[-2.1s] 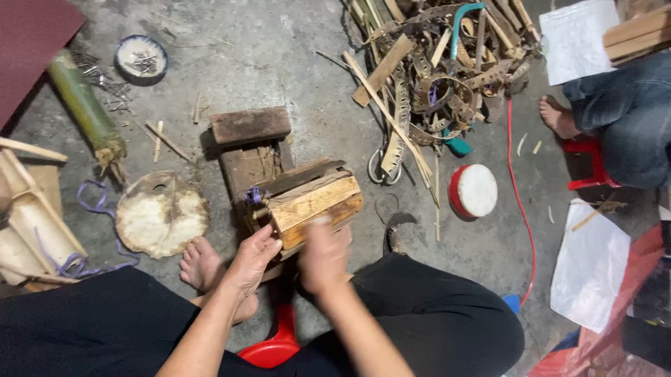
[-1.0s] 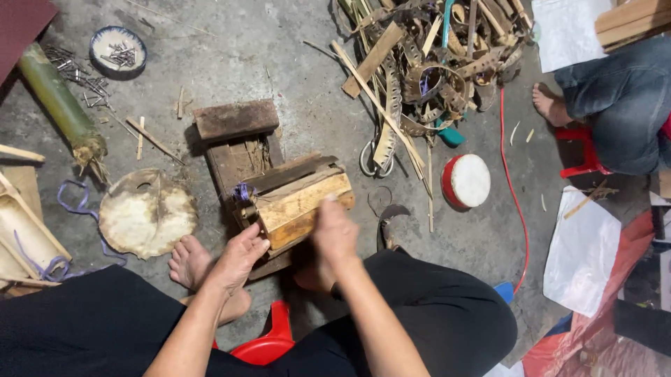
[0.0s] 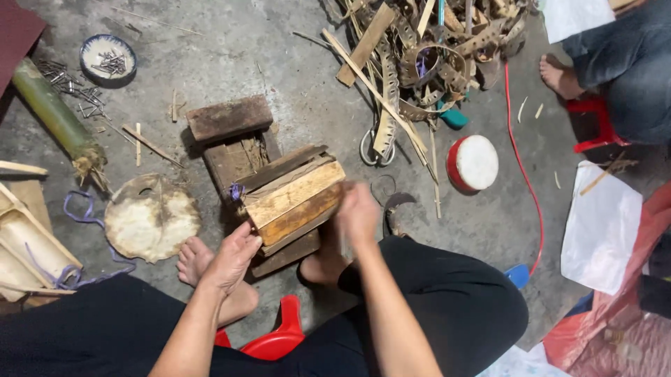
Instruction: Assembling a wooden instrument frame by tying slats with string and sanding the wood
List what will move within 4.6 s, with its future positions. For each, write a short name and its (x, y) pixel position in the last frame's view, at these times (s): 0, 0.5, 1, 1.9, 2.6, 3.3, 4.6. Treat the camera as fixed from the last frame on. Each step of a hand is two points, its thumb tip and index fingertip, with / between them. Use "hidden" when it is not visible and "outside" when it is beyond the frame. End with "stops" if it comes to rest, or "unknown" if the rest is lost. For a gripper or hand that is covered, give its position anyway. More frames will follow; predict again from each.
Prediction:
small piece of brown sandpaper: (345, 188) (355, 192) hidden hidden hidden hidden (335, 200)
left hand: (257, 244)/(254, 223) (259, 241)/(256, 214) (263, 243)/(260, 216) (264, 239)/(259, 212) (271, 240)/(266, 213) (271, 240)/(266, 211) (255, 233)/(255, 225)
right hand: (351, 193)/(349, 204) (359, 198)/(359, 194) (298, 232)/(300, 225) (298, 240)/(299, 224) (300, 241)/(301, 226) (306, 241)/(302, 226) (329, 206)/(330, 201)

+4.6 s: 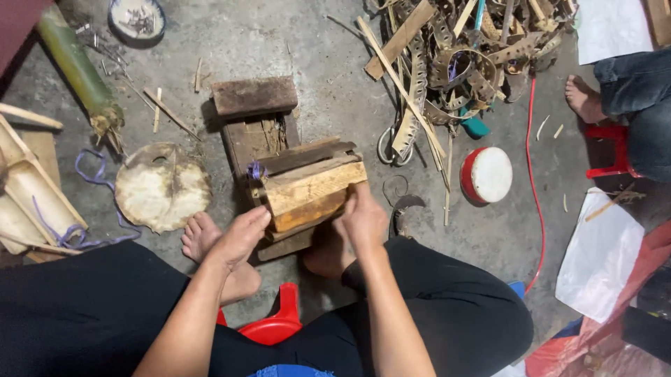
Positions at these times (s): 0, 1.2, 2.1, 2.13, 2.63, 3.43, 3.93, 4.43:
wooden slat frame tied with purple string: (311, 187) (320, 191) (306, 185) (306, 184) (306, 187) (304, 187) (280, 189) (282, 179)
small piece of brown sandpaper: (351, 193) (338, 211) (294, 190) (276, 196) (291, 196) (296, 203) (287, 198) (287, 198)
left hand: (268, 215)/(268, 207) (285, 221)/(251, 183) (255, 194)/(268, 187) (255, 195)/(268, 188) (258, 201)/(262, 195) (254, 201)/(264, 195) (220, 198)/(220, 203) (170, 184)/(169, 183)
right hand: (349, 198)/(349, 193) (355, 205)/(350, 209) (302, 213)/(284, 189) (296, 219)/(279, 194) (307, 217)/(294, 191) (309, 232)/(305, 194) (486, 281)/(498, 274) (383, 262)/(415, 267)

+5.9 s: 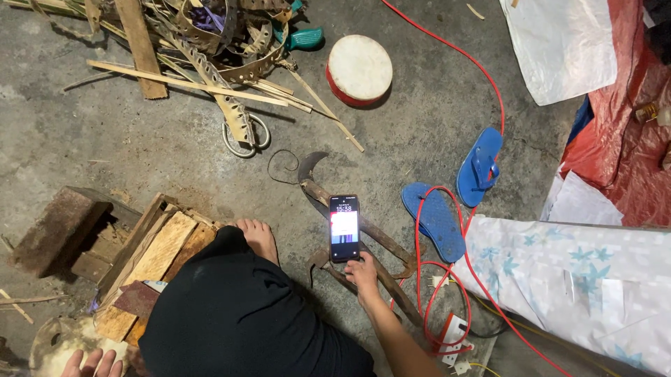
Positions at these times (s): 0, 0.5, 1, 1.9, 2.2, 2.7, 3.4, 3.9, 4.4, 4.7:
wooden slat frame tied with purple string: (155, 264) (155, 264) (155, 264) (173, 249) (179, 250) stops
small piece of brown sandpaper: (139, 297) (139, 297) (139, 297) (153, 285) (136, 299) (161, 242) (115, 295) (140, 275) (137, 291) (171, 235)
left hand: (72, 360)/(79, 348) (77, 358)/(83, 349) (79, 356)/(66, 347) (113, 320)/(136, 297) (116, 318)/(135, 295) (119, 318)/(144, 296) (114, 318)/(138, 295) (116, 315)/(141, 294) stops
right hand: (356, 264)/(359, 253) (352, 263)/(358, 252) (398, 227)/(395, 213) (134, 307)/(131, 280) (114, 315)/(99, 300) (137, 260)/(139, 264) (89, 346)/(74, 328) (131, 315)/(110, 282) (123, 312)/(108, 296) (167, 262)/(144, 259)

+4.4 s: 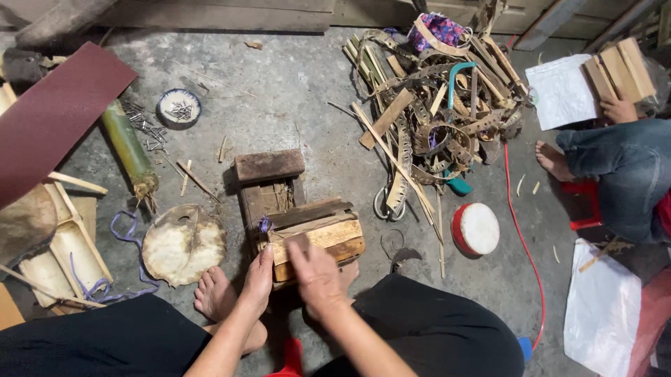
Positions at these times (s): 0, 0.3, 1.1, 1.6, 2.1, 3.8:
small piece of brown sandpaper: (297, 244) (340, 230) (342, 236) (352, 226) (340, 233) (286, 246)
right hand: (304, 253)/(300, 236) (339, 245)/(333, 233) (340, 257)/(332, 232) (349, 248)/(349, 224) (342, 254)/(342, 234) (314, 263)/(298, 237)

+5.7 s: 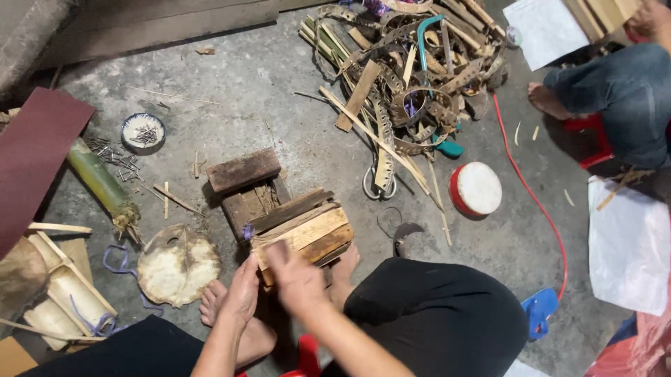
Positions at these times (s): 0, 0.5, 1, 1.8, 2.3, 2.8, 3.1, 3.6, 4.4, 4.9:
wooden slat frame tied with purple string: (300, 231) (269, 243) (284, 233) (291, 228) (295, 231) (291, 236) (293, 233) (289, 237) (296, 229) (289, 222)
small piece of brown sandpaper: (276, 251) hidden hidden (278, 250) (284, 246) (315, 233) (300, 235) (316, 226) (354, 211) (322, 213)
left hand: (251, 256)/(263, 249) (228, 266)/(231, 270) (241, 226)/(260, 237) (272, 270)/(267, 246) (276, 272)/(274, 255) (274, 271)/(275, 256) (275, 271)/(273, 259) (272, 272)/(268, 257) (256, 250)/(259, 238) (259, 242)/(262, 230)
right hand: (302, 264)/(282, 241) (190, 286)/(199, 263) unknown

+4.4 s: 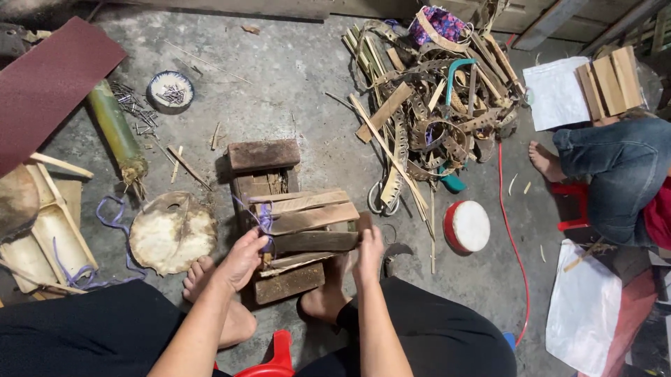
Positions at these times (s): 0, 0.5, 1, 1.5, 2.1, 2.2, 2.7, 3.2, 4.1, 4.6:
wooden slat frame tied with purple string: (305, 227) (302, 219) (306, 218) (308, 214) (306, 215) (305, 219) (306, 220) (301, 223) (302, 227) (297, 223)
small piece of brown sandpaper: (364, 222) (338, 218) (321, 227) hidden hidden hidden hidden (360, 207) (356, 203) (350, 203)
left hand: (263, 240)/(268, 228) (269, 232)/(274, 221) (280, 235)/(281, 222) (277, 232)/(278, 220) (276, 232)/(277, 220) (283, 234)/(285, 220) (277, 234)/(278, 219) (270, 220)/(269, 220) (266, 244)/(262, 248) (258, 245)/(257, 248)
right hand: (363, 228)/(363, 220) (328, 234)/(335, 222) (315, 241)/(319, 229) (301, 241)/(306, 230) (314, 236)/(330, 229) (345, 233)/(348, 224) (358, 231)/(362, 226) (366, 212)/(362, 206) (354, 206)/(350, 204) (345, 206)/(340, 208)

